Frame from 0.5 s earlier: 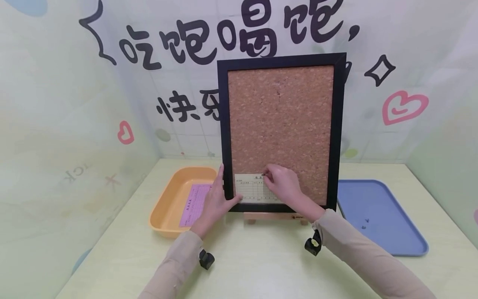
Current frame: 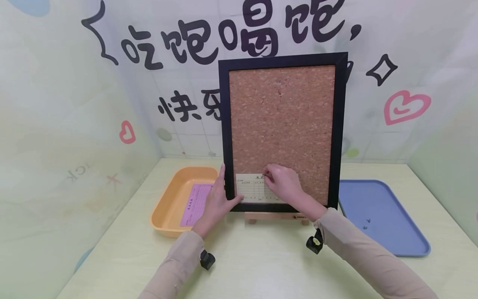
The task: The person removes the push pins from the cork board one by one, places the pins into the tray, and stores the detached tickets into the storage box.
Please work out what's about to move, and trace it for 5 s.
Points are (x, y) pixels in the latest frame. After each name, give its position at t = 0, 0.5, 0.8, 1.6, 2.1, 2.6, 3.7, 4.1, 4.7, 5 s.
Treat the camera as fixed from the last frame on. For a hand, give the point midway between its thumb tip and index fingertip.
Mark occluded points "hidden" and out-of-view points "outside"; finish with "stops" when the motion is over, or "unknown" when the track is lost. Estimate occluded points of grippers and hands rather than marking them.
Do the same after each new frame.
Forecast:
beige paper ticket: (263, 188) (263, 188) (263, 188) (263, 188) (263, 188) (263, 188) (266, 189) (265, 189) (263, 185) (242, 178)
left hand: (227, 180) (227, 180) (227, 180) (226, 180) (221, 176) (231, 174) (235, 181) (236, 180) (229, 180) (208, 177)
right hand: (258, 175) (258, 176) (258, 177) (274, 187) (279, 189) (280, 190) (280, 190) (278, 189) (293, 191) (319, 191)

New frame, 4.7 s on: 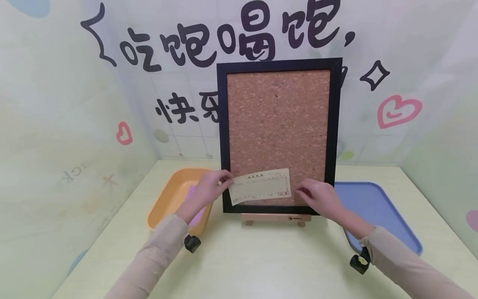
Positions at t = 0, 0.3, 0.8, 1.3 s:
beige paper ticket: (260, 186) (240, 179) (199, 182) (188, 193)
left hand: (227, 181) (205, 178) (165, 189) (158, 202)
right hand: (289, 192) (315, 192) (334, 202) (337, 209)

